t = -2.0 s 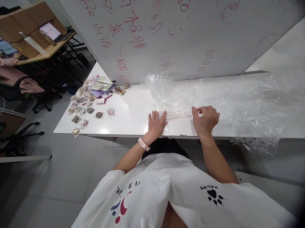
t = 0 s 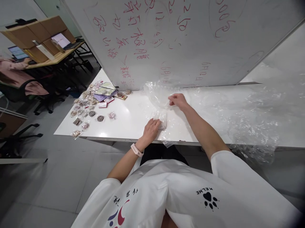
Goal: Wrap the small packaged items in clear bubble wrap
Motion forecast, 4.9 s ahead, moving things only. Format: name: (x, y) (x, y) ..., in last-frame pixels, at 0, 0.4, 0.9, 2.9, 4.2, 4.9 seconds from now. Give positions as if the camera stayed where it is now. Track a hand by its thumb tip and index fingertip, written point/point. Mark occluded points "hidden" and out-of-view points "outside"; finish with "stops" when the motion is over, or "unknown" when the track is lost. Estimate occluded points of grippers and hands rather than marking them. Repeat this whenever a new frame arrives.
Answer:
small red and white box: (162, 125) (158, 124) (159, 113) hidden (245, 81) (245, 81)
clear bubble wrap sheet: (163, 122) (160, 124) (159, 114) hidden (245, 81) (245, 81)
clear bubble wrap sheet: hidden (165, 132) (165, 132) (165, 132) (157, 129) (154, 129)
left hand: (154, 128)/(162, 124) (155, 128)/(158, 122) (156, 111)/(156, 110) (153, 124)/(154, 120) (153, 137)/(154, 136) (109, 106)/(110, 102)
right hand: (168, 97)/(170, 99) (167, 119)/(167, 108) (160, 114)/(162, 113) unknown

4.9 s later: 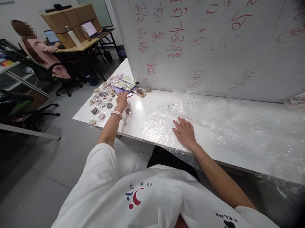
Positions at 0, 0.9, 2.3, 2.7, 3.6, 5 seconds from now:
small red and white box: hidden (125, 98) (178, 138) (179, 138) (177, 138) (181, 137)
clear bubble wrap sheet: (168, 132) (168, 132) (168, 132) (175, 134) (174, 132) (177, 133)
left hand: (127, 101)/(128, 97) (129, 99)/(128, 94) (164, 149)/(176, 139) (164, 144)/(176, 140) (171, 131)/(174, 130) (178, 133)/(164, 135)
right hand: (174, 129)/(173, 122) (173, 130)/(172, 123) (179, 150)/(178, 134) (206, 156)/(199, 152) (185, 142)/(181, 137) (184, 132)/(192, 136)

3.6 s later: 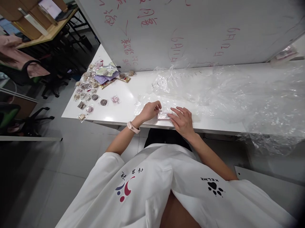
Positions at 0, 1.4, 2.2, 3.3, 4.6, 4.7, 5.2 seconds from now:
small red and white box: (163, 116) (168, 115) (162, 117) (159, 122) (170, 121) (170, 121) (159, 123)
clear bubble wrap sheet: (164, 112) (168, 113) (167, 114) (165, 118) (173, 116) (168, 118) (159, 117)
left hand: (157, 110)/(160, 110) (164, 112)/(152, 117) (149, 114)/(139, 121) (150, 122)/(149, 122) (167, 125)/(170, 121) (167, 125)/(169, 123) (161, 129)/(159, 133)
right hand: (171, 118)/(167, 115) (171, 109)/(180, 112) (167, 119)/(161, 115) (163, 125)/(159, 122) (178, 117)/(180, 121) (173, 117)/(174, 122) (157, 133)/(155, 121)

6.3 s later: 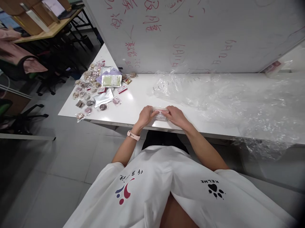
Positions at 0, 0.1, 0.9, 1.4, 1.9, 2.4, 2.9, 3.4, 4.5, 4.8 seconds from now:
small red and white box: (161, 113) (163, 115) (209, 101) outside (298, 57) (279, 65) stops
clear bubble wrap sheet: (161, 115) (162, 115) (208, 102) outside (299, 56) (281, 64) stops
clear bubble wrap sheet with black marks: (174, 87) (174, 87) (174, 87) (174, 87) (174, 87) (174, 87) (173, 90) (173, 100) (167, 122) (171, 113)
crumpled clear bubble wrap: hidden hidden hidden hidden hidden hidden (214, 94) (214, 94) (172, 93) (238, 93)
left hand: (158, 111)/(153, 114) (160, 114)/(156, 116) (171, 115)/(169, 108) (159, 114)/(159, 110) (158, 115)/(160, 111) (158, 114)/(160, 111) (156, 105)/(153, 101) (167, 115)/(167, 116) (133, 127)/(140, 126) (138, 121)/(145, 118)
right hand: (162, 112)/(166, 115) (162, 118)/(169, 118) (218, 100)/(214, 98) outside unknown

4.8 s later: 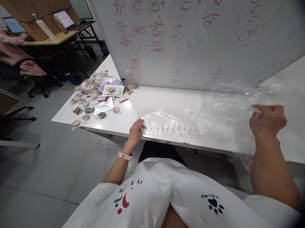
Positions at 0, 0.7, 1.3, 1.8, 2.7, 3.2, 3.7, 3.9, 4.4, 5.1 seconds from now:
small red and white box: (123, 99) (123, 99) (123, 99) (123, 99) (130, 103) (167, 117) (168, 125) (168, 125) (167, 125) (168, 130)
crumpled clear bubble wrap: (231, 111) (221, 112) stops
left hand: (138, 131)/(145, 129) (121, 105)/(121, 100) (123, 99)/(123, 97) (99, 104)/(102, 97) (130, 107)/(127, 105) (165, 120)/(163, 117) (151, 139)/(154, 133) (155, 138)/(157, 135) (163, 138)/(163, 138) (160, 140)/(163, 141)
right hand: (250, 109)/(251, 103) (163, 129)/(161, 121) (164, 129)/(161, 122) (163, 128)/(161, 122) (163, 128)/(161, 122) (177, 120)/(177, 112) (178, 135)/(173, 131) (174, 135)/(172, 126) (168, 129)/(164, 122) (170, 134)/(165, 127)

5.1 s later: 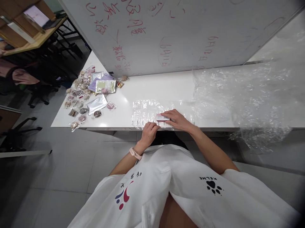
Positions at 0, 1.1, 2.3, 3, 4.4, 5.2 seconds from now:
small red and white box: (163, 117) (165, 116) (159, 117) (163, 118) (165, 112) (168, 112)
left hand: (157, 128)/(160, 128) (159, 115)/(162, 114) (151, 118)/(153, 115) (159, 120)/(163, 116) (163, 113)/(164, 110) (166, 116)/(167, 109)
right hand: (165, 120)/(159, 115) (184, 115)/(187, 121) (163, 120)/(159, 117) (163, 123)/(163, 118) (164, 112)/(171, 112) (192, 105)/(194, 108)

